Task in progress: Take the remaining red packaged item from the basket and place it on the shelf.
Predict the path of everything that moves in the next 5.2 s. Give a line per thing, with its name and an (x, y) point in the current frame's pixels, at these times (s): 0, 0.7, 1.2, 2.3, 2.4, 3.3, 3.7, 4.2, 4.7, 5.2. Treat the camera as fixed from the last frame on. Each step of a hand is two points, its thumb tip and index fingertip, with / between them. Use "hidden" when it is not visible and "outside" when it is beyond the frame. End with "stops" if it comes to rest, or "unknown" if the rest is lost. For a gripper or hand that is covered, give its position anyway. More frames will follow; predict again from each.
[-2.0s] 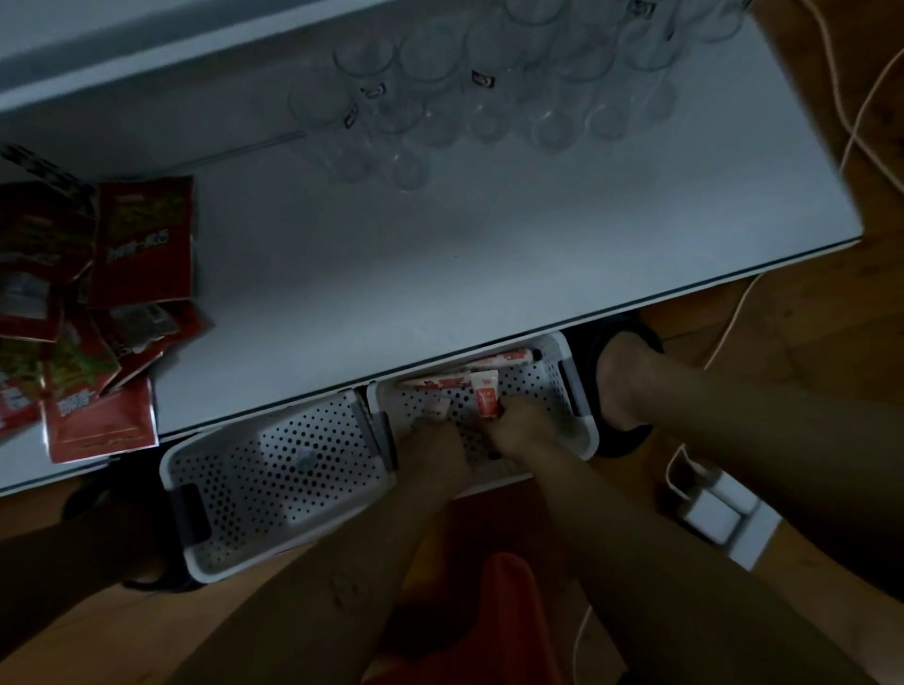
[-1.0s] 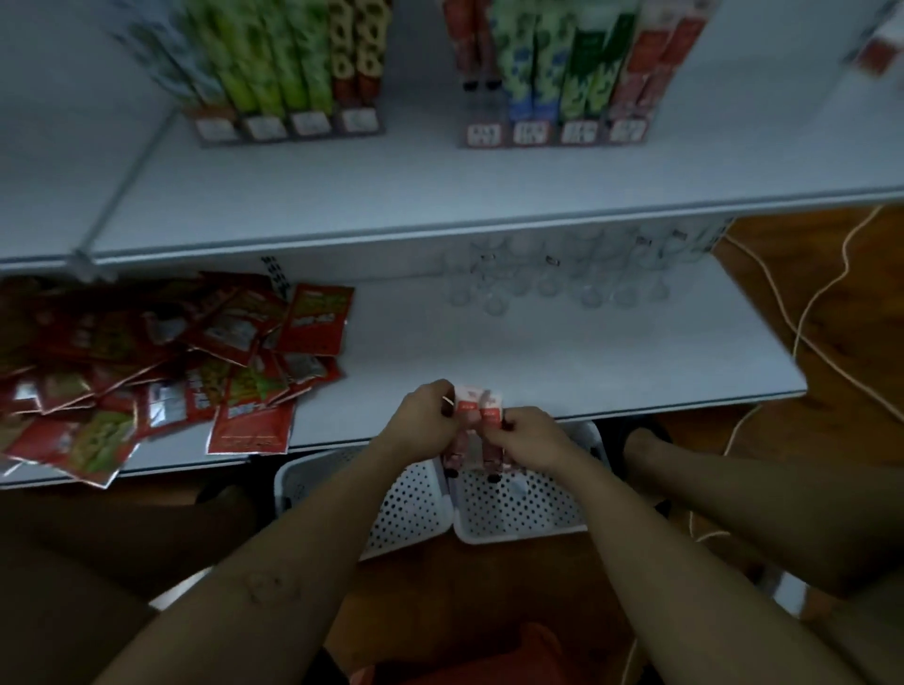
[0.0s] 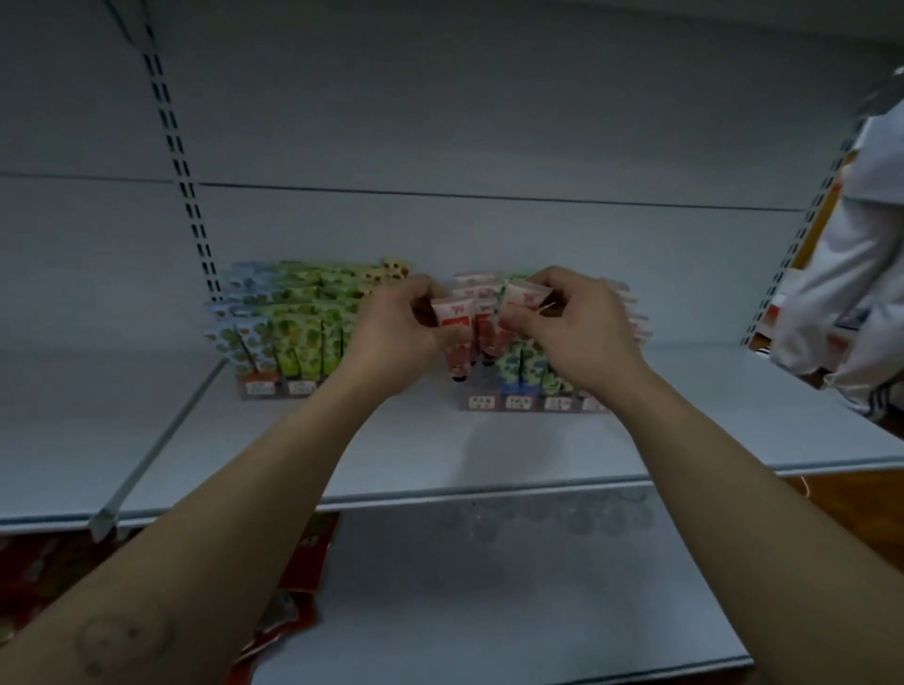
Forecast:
red and pink hand cream tube: (513, 314) (477, 329) (481, 336) (477, 337) (479, 339) (484, 339) (486, 345) stops
left hand: (472, 333)/(455, 317) (453, 333)/(448, 320) (458, 334)/(449, 327) (451, 337)/(444, 328) (446, 337)/(444, 328) (470, 331)/(461, 320) (469, 331)/(461, 319) (462, 323)/(458, 322) (454, 344)/(470, 328) (462, 321)/(474, 307)
right hand: (498, 306)/(513, 304) (473, 306)/(474, 299) (477, 306)/(483, 301) (484, 320)/(493, 315) (487, 322)/(492, 319) (497, 314)/(505, 302) (485, 308)/(488, 292) (492, 306)/(494, 295) stops

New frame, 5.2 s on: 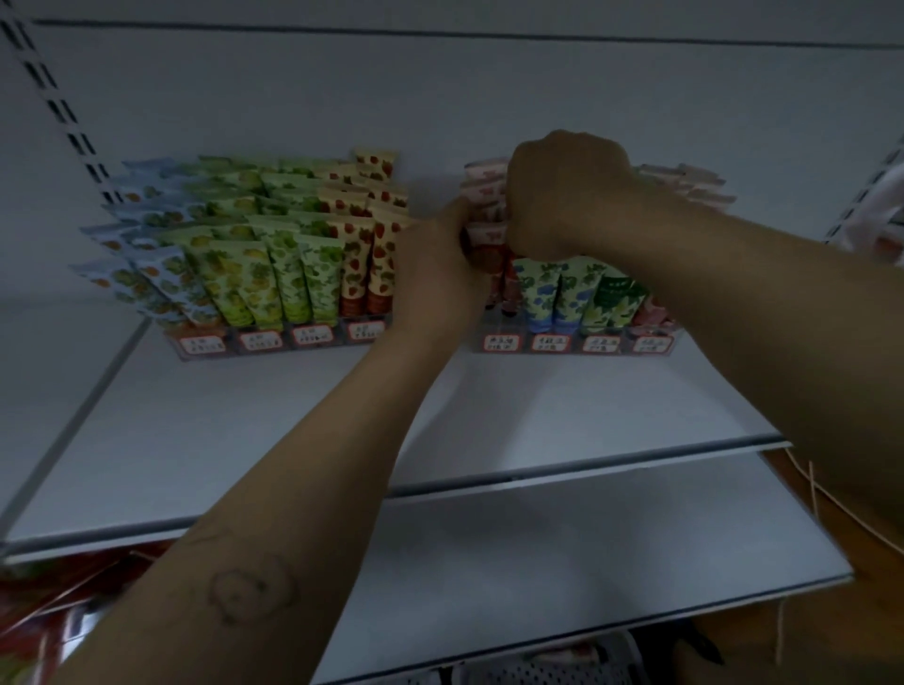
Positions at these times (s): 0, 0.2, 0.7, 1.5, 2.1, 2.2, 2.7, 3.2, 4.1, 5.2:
red and pink hand cream tube: (489, 258) (491, 257) (492, 262) (498, 255) (498, 266) (496, 270) (481, 274) (469, 278) (478, 272) (479, 264)
left hand: (475, 240)/(491, 217) (475, 241)/(491, 222) (490, 240)/(499, 221) (486, 245)/(500, 236) (471, 253)/(481, 245) (474, 254)/(483, 256) (470, 261)/(475, 270) (451, 266)/(470, 249) (467, 269)/(474, 248) outside
right hand: (513, 217)/(529, 190) (513, 217)/(526, 187) (514, 219)/(526, 194) (534, 235)/(527, 234) (523, 236)/(520, 229) (525, 235)/(529, 231) (540, 220)/(541, 198) (547, 221)/(541, 205) (555, 307)/(561, 229) outside

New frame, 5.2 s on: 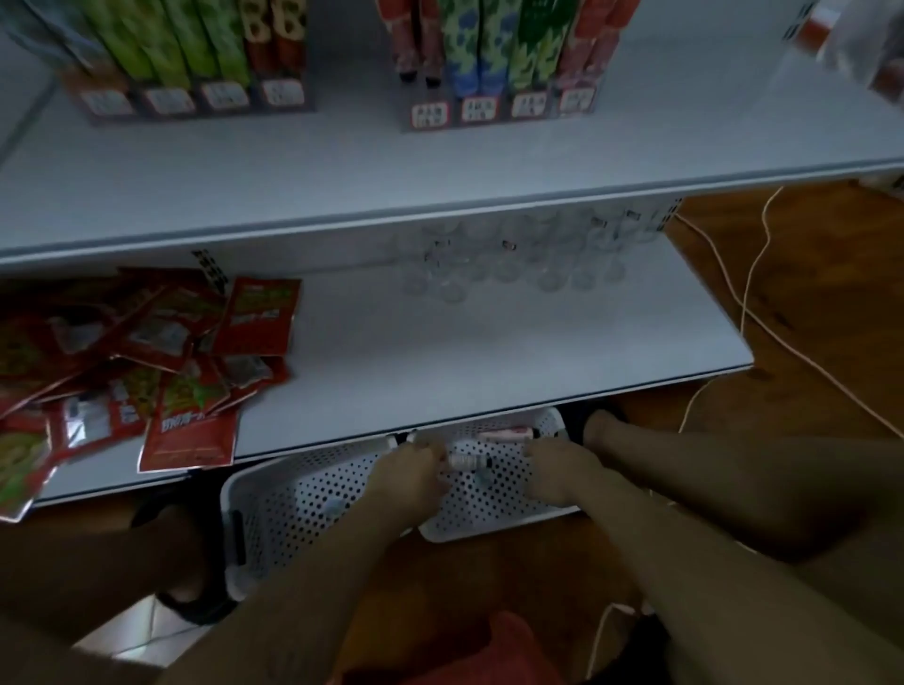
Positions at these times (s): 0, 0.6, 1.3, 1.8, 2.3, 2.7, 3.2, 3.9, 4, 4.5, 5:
red and pink hand cream tube: (463, 462) (468, 461) (472, 461) (432, 404) (355, 138) outside outside (392, 10) (397, 15) (393, 8) (389, 11)
red and pink hand cream tube: (507, 434) (509, 446) (511, 461) (476, 420) (438, 148) outside (420, 2) (433, 16) (435, 19) (433, 37) (432, 39)
left hand: (449, 479)/(440, 457) (465, 489)/(472, 444) (467, 464)/(452, 465) (443, 429)/(421, 412) (387, 141)/(332, 152) outside outside (408, 7)/outside (411, 4)/outside outside (403, 20)/outside
right hand: (528, 482)/(525, 458) (503, 467)/(501, 426) (509, 474)/(510, 477) (459, 421)/(465, 423) (411, 150)/(426, 138) outside outside outside outside outside outside

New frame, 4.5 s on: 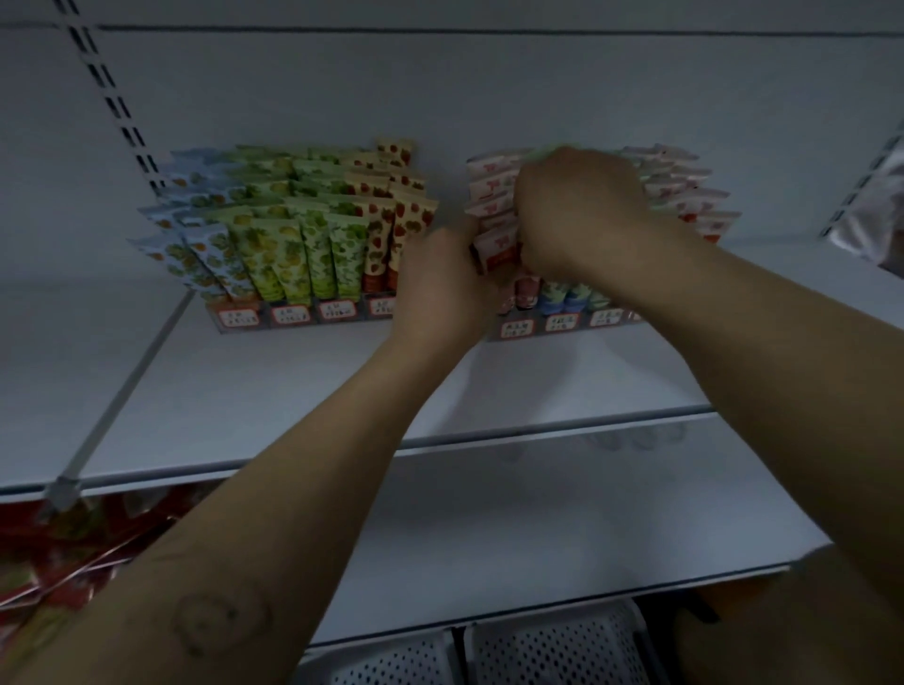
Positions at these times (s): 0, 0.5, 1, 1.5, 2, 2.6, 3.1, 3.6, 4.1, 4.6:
red and pink hand cream tube: (528, 280) (530, 283) (531, 284) (530, 285) (532, 284) (532, 263) (538, 272) (545, 263) (536, 267) (537, 278)
left hand: (514, 256)/(504, 243) (509, 276)/(495, 256) (513, 273)/(494, 261) (510, 273)/(492, 260) (518, 257)/(505, 234) (520, 247)/(485, 276) (518, 268)/(503, 257) (525, 264)/(517, 252) (519, 252)/(508, 249) (520, 256)/(504, 254)
right hand: (538, 227)/(537, 207) (520, 233)/(521, 201) (522, 230)/(521, 197) (531, 247)/(535, 220) (541, 229)/(544, 214) (559, 231)/(553, 220) (559, 246)/(541, 238) (551, 249)/(547, 232) (556, 231)/(560, 230) (545, 229)/(548, 202)

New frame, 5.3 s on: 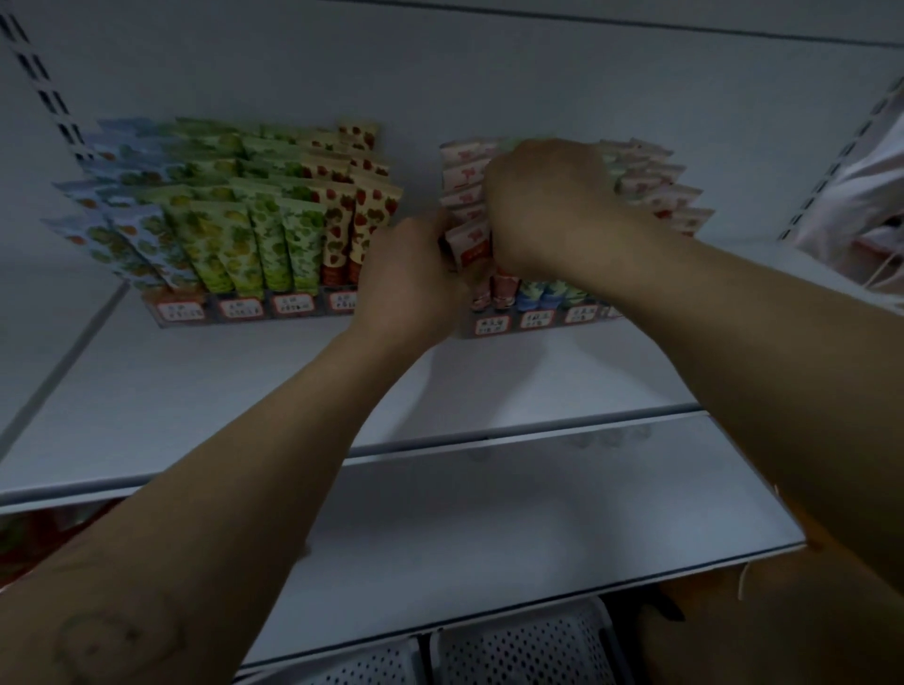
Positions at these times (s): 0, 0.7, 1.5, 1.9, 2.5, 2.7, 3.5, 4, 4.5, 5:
red and pink hand cream tube: (473, 257) (483, 256) (514, 236) (510, 237) (513, 240) (527, 238) (543, 244) (540, 252) (544, 251) (548, 228)
red and pink hand cream tube: (504, 284) (517, 289) (549, 243) (545, 241) (548, 233) (566, 228) (565, 244) (557, 250) (577, 242) (583, 212)
left hand: (488, 249)/(475, 245) (486, 259)/(479, 241) (493, 239)/(474, 237) (488, 238)/(466, 243) (479, 253)/(471, 256) (496, 229)/(489, 212) (535, 230)/(521, 219) (534, 235)/(523, 224) (537, 230)/(519, 227) (526, 228)/(500, 221)
right hand: (514, 216)/(511, 192) (511, 220)/(506, 213) (516, 237)/(507, 224) (522, 227)/(508, 223) (536, 220)/(534, 239) (557, 222)/(537, 208) (535, 247)/(553, 222) (534, 243)/(554, 221) (542, 258)/(562, 242) (564, 265)/(640, 169)

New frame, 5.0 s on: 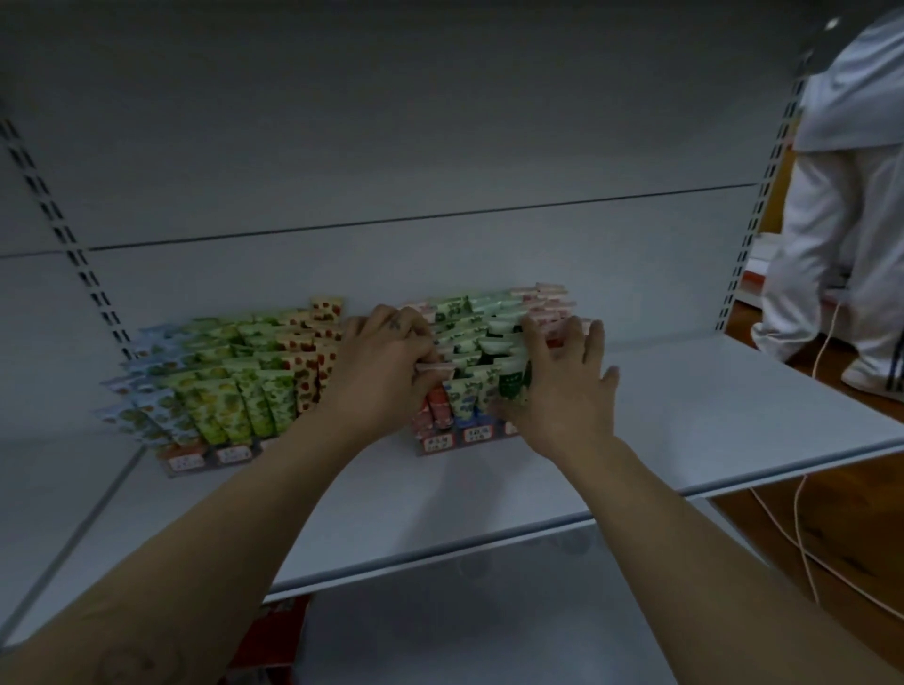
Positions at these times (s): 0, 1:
left hand: (444, 371)/(425, 367) (420, 346)/(407, 337)
right hand: (484, 393)/(533, 313) (460, 380)/(501, 316)

